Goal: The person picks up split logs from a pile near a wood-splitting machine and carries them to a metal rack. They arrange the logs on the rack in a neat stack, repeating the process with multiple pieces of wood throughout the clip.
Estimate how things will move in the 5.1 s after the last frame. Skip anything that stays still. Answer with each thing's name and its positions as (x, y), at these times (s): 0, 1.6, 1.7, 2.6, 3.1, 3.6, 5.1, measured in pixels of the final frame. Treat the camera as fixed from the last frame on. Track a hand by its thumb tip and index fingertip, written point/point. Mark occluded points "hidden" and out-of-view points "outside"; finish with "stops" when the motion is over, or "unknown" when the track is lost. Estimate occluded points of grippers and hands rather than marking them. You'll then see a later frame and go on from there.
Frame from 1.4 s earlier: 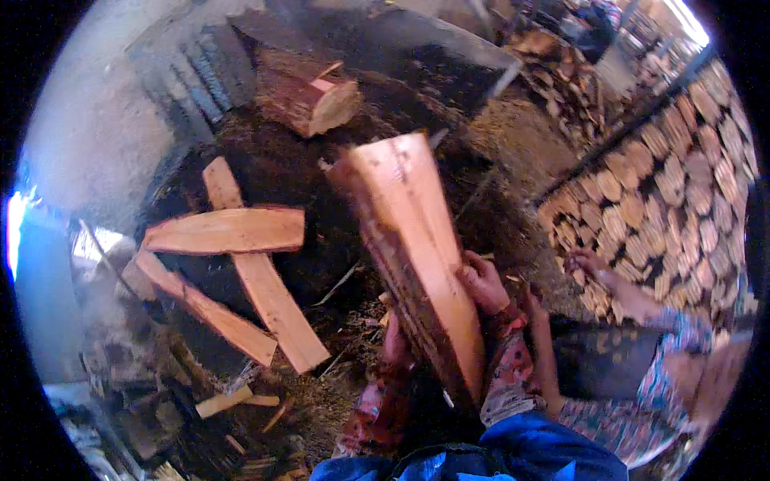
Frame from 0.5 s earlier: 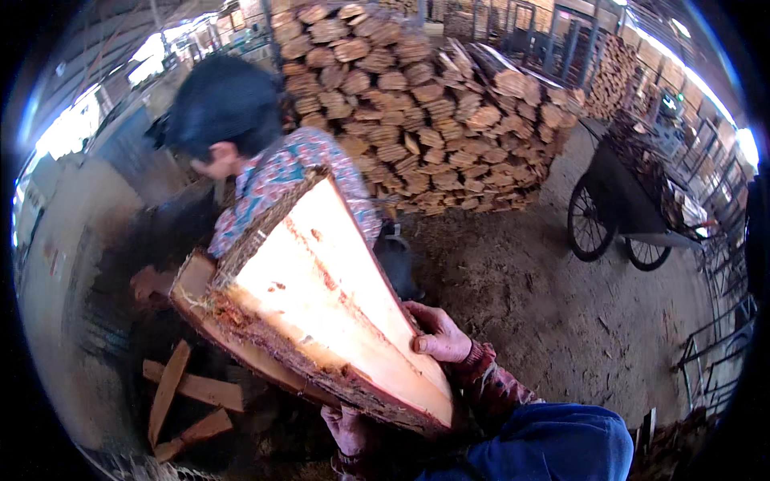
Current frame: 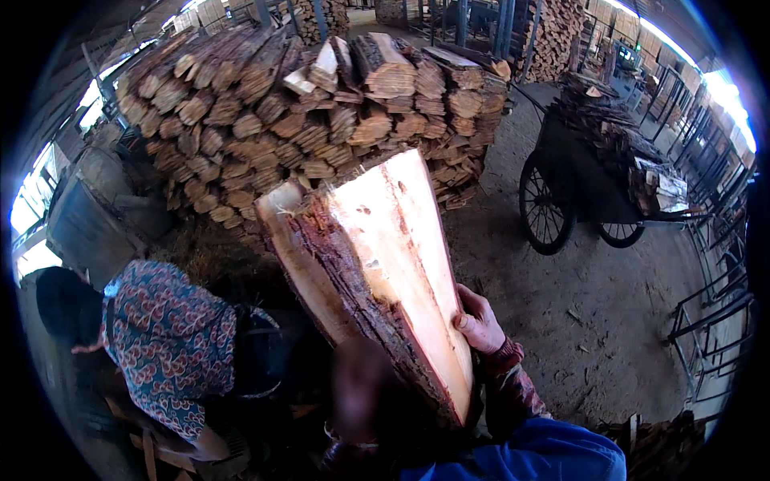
bundle of sawn log slabs: (375, 283) (472, 43) (478, 43) stops
thin pale bark-edged plank: hidden (450, 59) (456, 57) (445, 54) (450, 81) (552, 77) hidden
left hand: (368, 363)/(371, 363) (446, 45)/(442, 45) (453, 46)/(449, 45) (473, 63)/(473, 69) (478, 91)/(480, 96) (527, 151)/(526, 148) (510, 295)/(507, 299)
right hand: (452, 324)/(438, 289) (479, 42)/(483, 43) (480, 41)/(482, 42) (501, 105)/(493, 105) (496, 152)/(487, 156) (562, 130)/(559, 130) (527, 267)/(530, 271)

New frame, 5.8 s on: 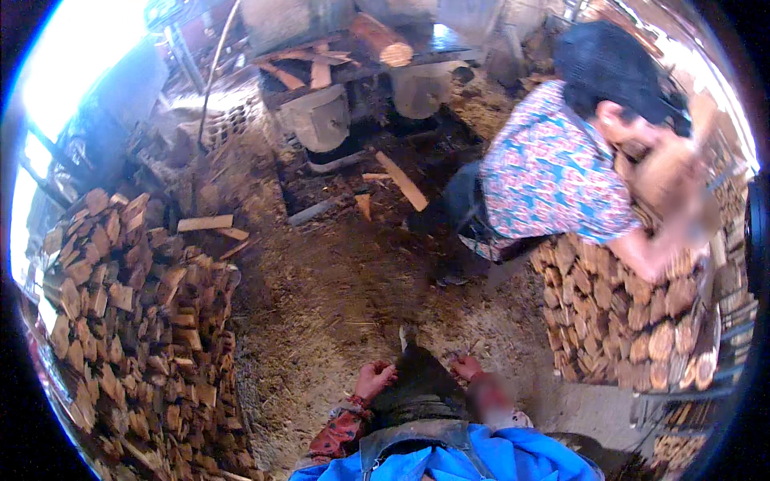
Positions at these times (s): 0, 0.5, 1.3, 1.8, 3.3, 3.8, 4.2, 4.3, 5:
narrow orange bark-edged slab: (283, 76) (283, 76) (283, 76) (283, 76) (285, 75) (290, 71) (290, 71) (283, 65) (265, 63)
wide slab with partial bark: hidden (312, 56) (312, 56) (312, 56) (305, 48) (304, 47) (304, 47) (297, 55) (276, 55)
narrow bark strip: hidden hidden hidden hidden (321, 35) (324, 38) (325, 37) (316, 38) (292, 59)
left hand: (394, 366)/(393, 366) (362, 312)/(364, 314) (263, 225)/(268, 229) (274, 182)/(278, 187) (291, 81)/(281, 83) (298, 82)/(293, 81) stops
right hand: (449, 363)/(451, 366) (437, 308)/(437, 315) (365, 236)/(368, 240) (343, 179)/(347, 181) (338, 71)/(344, 57) (350, 56)/(357, 48) (341, 62)/(347, 59) (335, 64)/(338, 62) (318, 58)/(312, 48)

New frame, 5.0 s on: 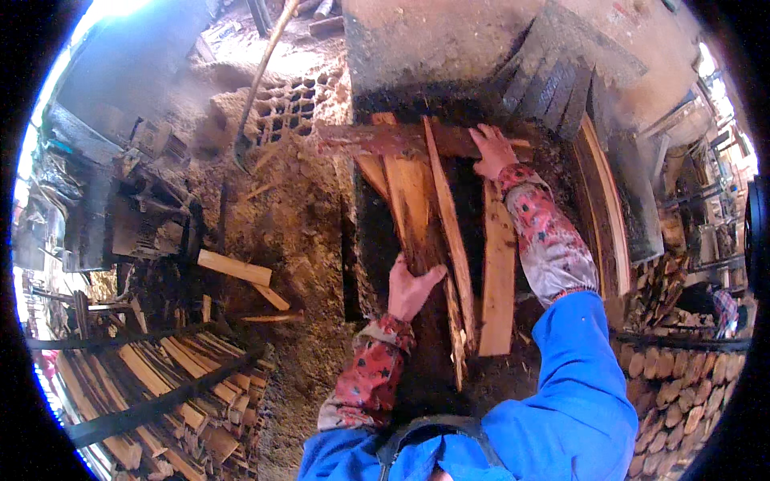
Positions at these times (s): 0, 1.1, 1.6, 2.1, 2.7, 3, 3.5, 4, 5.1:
narrow orange bark-edged slab: (374, 177) (366, 163) (374, 176) (374, 170) (375, 171) (369, 166) (386, 167) (402, 162) (395, 145)
wide slab with partial bark: (419, 228) (415, 224) (417, 246) (421, 243) (424, 254) (421, 252) (429, 260) (433, 259) (429, 224)
flat reddish bark slab: (415, 141) (395, 129) (418, 150) (418, 150) (423, 150) (422, 152) (482, 221) (486, 257) (466, 230)
pale plank with dark knot: hidden (516, 191) (510, 204) (497, 180) (440, 236) (436, 241) (444, 250) (448, 253) (441, 227)
left hand: (441, 267)/(429, 250) (440, 265)/(429, 247) (440, 260)/(428, 248) (440, 258)/(428, 247) (441, 262)/(427, 248) (438, 262)/(423, 244) (438, 273)/(424, 248) (443, 262)/(431, 242) (437, 242)/(420, 226)
right hand: (478, 163)/(473, 130) (468, 150)/(470, 149) (512, 208)/(528, 186) (502, 245)/(525, 214) (480, 179)/(495, 152) (482, 196)/(493, 164) (507, 301)/(517, 283) (493, 304)/(502, 299) (481, 280)/(495, 274)

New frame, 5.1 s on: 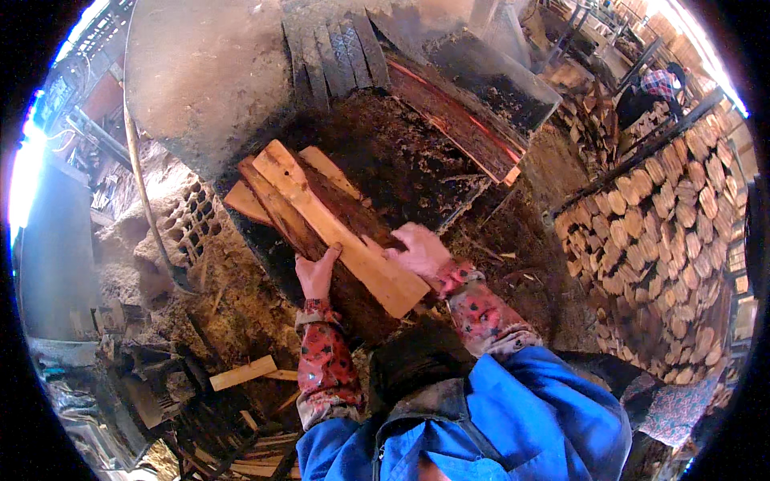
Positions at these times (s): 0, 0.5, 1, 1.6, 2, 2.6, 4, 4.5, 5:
narrow orange bark-edged slab: (248, 203) (248, 200) (247, 200) (245, 208) (242, 211) (231, 213) (239, 210) (246, 210) (245, 205)
pale plank with dark knot: (337, 231) (334, 232) (336, 235) (344, 236) (347, 259) (341, 258) hidden hidden hidden
wide dark bark slab: (469, 111) (466, 106) (476, 110) (323, 193) (330, 227) (324, 231) (327, 239) (340, 242) (334, 247)
narrow dark bark slab: hidden hidden hidden (353, 192) (353, 192) (318, 159) (276, 256) (322, 261) (331, 234)
left hand: (335, 246)/(319, 243) (332, 246)/(316, 242) (331, 248)/(317, 244) (326, 243)/(317, 241) (325, 245)/(310, 243) (324, 249)/(307, 246) (322, 242)/(317, 238) (320, 245)/(316, 237) (310, 253)/(285, 250)
right hand: (387, 249)/(398, 235) (494, 140)/(505, 125) (532, 157)/(538, 151) (391, 243)/(402, 235) (376, 261)/(380, 241) (397, 189)/(397, 157) (366, 295)/(365, 257) (366, 296)/(371, 263) (518, 179)/(524, 178)

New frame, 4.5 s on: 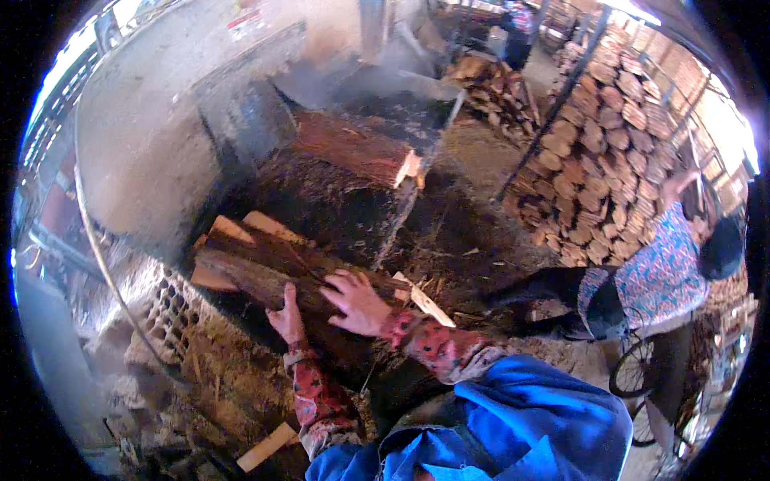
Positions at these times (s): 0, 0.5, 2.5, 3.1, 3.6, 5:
narrow dark bark slab: (277, 283) (275, 255) (275, 255) (275, 255) (275, 255) hidden
reddish-brown bark offcut: hidden hidden (320, 299) (280, 354) (286, 278) hidden
bundle of sawn log slabs: (355, 150) (355, 150) (381, 195) (375, 224) (419, 237) hidden
left hand: (284, 290)/(280, 286) (277, 299)/(257, 305) (350, 340)/(321, 333) (314, 421)/(278, 404) (405, 270)/(378, 262) (431, 367)/(437, 367)
right hand: (334, 318)/(328, 287) (435, 175)/(441, 172) (374, 159)/(363, 146) (442, 269)/(436, 243) (481, 286)/(472, 258) (488, 398)/(479, 409)

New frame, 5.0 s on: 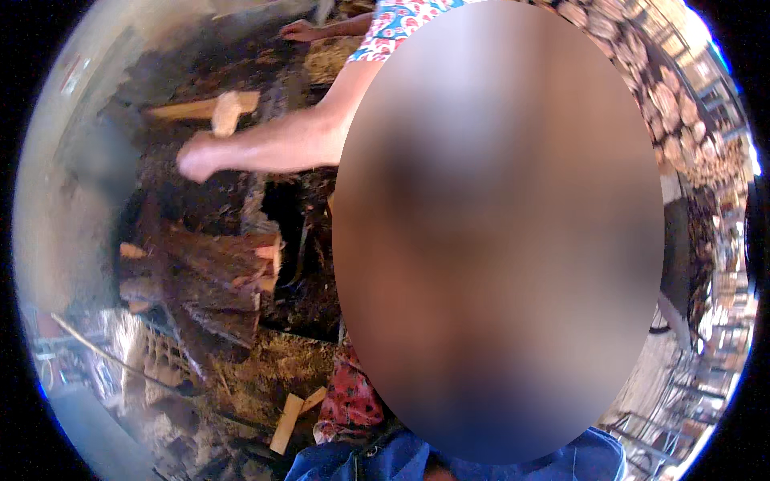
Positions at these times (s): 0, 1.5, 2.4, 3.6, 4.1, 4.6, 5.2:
bundle of sawn log slabs: hidden (673, 162) (699, 139) (701, 115) (713, 116) stops
thin reddish plank: hidden hidden (717, 218) (702, 204) (701, 219) (721, 230) hidden
left hand: (367, 293)/(378, 290) (677, 171)/(660, 159) (695, 139)/(692, 141) (704, 89)/(694, 82) (712, 95)/(706, 93) (693, 135)/(689, 139) (644, 221)/(640, 222)
right hand: (443, 315)/(440, 328) (682, 230)/(672, 227) (710, 243)/(708, 240) (701, 217)/(698, 220) (701, 232)/(698, 232) (716, 232)/(713, 236) (630, 272)/(627, 275)

